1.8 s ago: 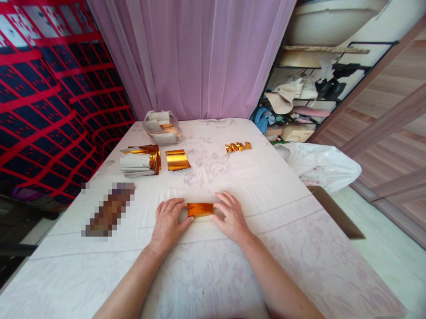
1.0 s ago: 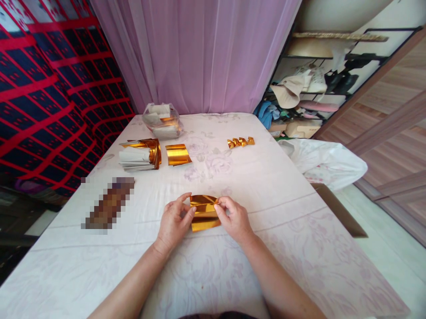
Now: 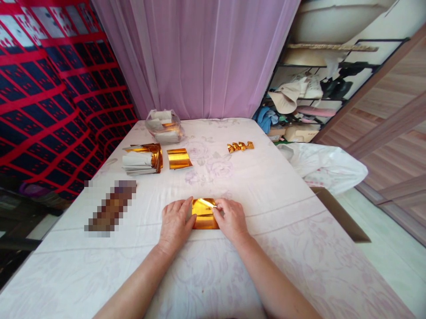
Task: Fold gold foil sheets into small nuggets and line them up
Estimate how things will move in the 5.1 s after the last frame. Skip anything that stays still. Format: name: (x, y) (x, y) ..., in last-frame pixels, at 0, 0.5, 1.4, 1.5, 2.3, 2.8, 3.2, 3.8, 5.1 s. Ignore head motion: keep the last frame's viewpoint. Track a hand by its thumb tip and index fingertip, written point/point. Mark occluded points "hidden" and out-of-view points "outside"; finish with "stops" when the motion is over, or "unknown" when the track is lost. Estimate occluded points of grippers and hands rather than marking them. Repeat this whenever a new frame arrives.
left hand: (192, 213)/(194, 200) (199, 221)/(203, 216) (197, 220)/(201, 210) (197, 220)/(200, 207) (210, 236)/(209, 219) stops
right hand: (216, 207)/(214, 205) (219, 210)/(213, 210) (213, 211)/(214, 215) (212, 210)/(214, 214) (216, 209)/(215, 210) stops

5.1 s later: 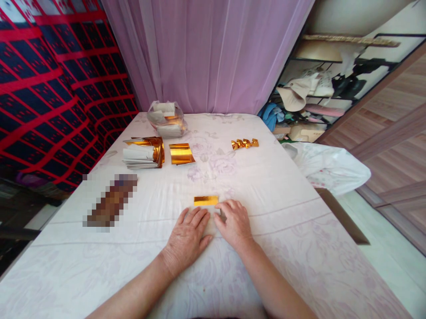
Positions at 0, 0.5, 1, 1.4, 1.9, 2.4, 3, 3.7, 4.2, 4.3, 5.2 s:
left hand: (212, 234)/(211, 215) (213, 235)/(214, 217) (203, 237)/(205, 219) (195, 236)/(198, 219) (193, 232)/(198, 219) (192, 229)/(198, 219) (193, 221)/(196, 220) (197, 216)/(201, 208) (197, 216)/(202, 209) (197, 216)/(203, 209) (207, 224)/(208, 217)
right hand: (217, 213)/(215, 209) (221, 214)/(215, 209) (222, 213)/(215, 209) (223, 212)/(215, 208) (202, 237)/(200, 214) (210, 235)/(208, 210) (219, 216)/(216, 203) (223, 208)/(217, 201) (224, 207)/(217, 208) (224, 207)/(218, 209) (228, 204)/(225, 209)

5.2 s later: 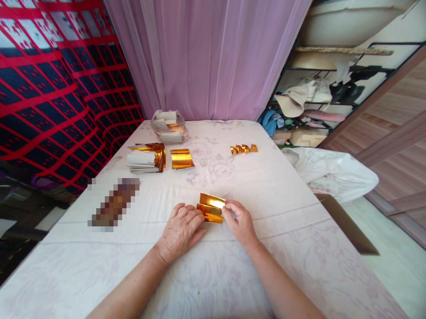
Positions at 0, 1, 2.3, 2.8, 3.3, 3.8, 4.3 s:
left hand: (204, 227)/(205, 221) (203, 213)/(208, 208) (209, 232)/(209, 219) (207, 228)/(209, 220) (207, 227)/(207, 219) (200, 214)/(203, 205) (207, 225)/(209, 214)
right hand: (225, 207)/(222, 213) (223, 207)/(221, 200) (231, 224)/(216, 213) (219, 225)/(216, 217) (221, 214)/(219, 218) (220, 210)/(220, 215) (220, 210)/(220, 215)

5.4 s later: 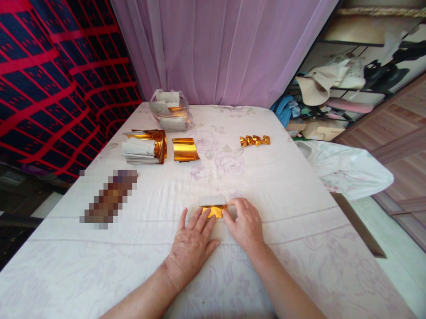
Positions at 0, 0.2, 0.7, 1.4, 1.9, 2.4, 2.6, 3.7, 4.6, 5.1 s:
left hand: (219, 239)/(215, 218) (219, 239)/(215, 218) (219, 238)/(215, 218) (220, 238)/(215, 217) (212, 238)/(212, 218) (203, 237)/(202, 219) (205, 232)/(201, 220) (203, 229)/(200, 220) (210, 217)/(210, 217) (210, 216)/(209, 216)
right hand: (227, 209)/(227, 208) (226, 210)/(223, 209) (223, 213)/(222, 211) (226, 214)/(221, 205) (225, 213)/(220, 205) (225, 212)/(220, 205) (225, 212)/(220, 206) (222, 233)/(219, 210) (217, 215)/(211, 213) (214, 216)/(212, 216)

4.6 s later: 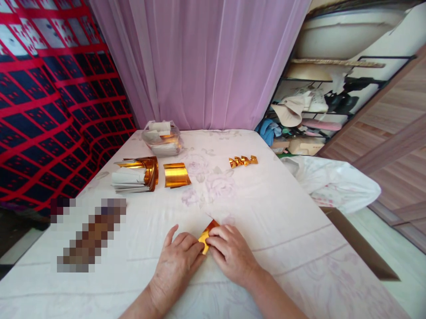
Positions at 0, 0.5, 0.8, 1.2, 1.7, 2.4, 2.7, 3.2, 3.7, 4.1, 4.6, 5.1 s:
gold foil sheet with white backing: (207, 236) (208, 232) (209, 233) (209, 231) stops
left hand: (204, 249)/(205, 249) (204, 248)/(204, 248) (200, 248)/(201, 247) (198, 244)/(198, 246) (196, 242)/(196, 245) (195, 254)/(204, 240) (198, 255)/(204, 240) (198, 254)/(205, 240) (198, 253)/(204, 240) (197, 253)/(203, 240) (198, 257)/(205, 240) (195, 255)/(201, 244)
right hand: (212, 245)/(205, 244) (209, 247)/(206, 247) (209, 245)/(207, 248) (210, 241)/(210, 245) (209, 236)/(212, 242) (209, 236)/(213, 242) (209, 235)/(213, 242) (209, 235)/(213, 242) (209, 236)/(212, 239) (207, 236)/(211, 238) (214, 236)/(212, 239) (214, 236)/(211, 239)

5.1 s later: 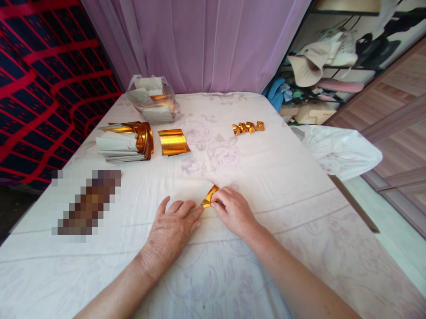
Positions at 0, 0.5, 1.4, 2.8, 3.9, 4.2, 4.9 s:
gold foil sheet with white backing: (209, 196) (209, 196) (205, 197) (198, 203) stops
left hand: (196, 219)/(202, 209) (197, 217)/(199, 210) (204, 222)/(203, 205) (189, 214)/(200, 208) (185, 220)/(200, 205) stops
right hand: (215, 202)/(213, 204) (214, 202)/(212, 204) (225, 202)/(212, 195) (206, 212)/(202, 210) (205, 200)/(211, 206) stops

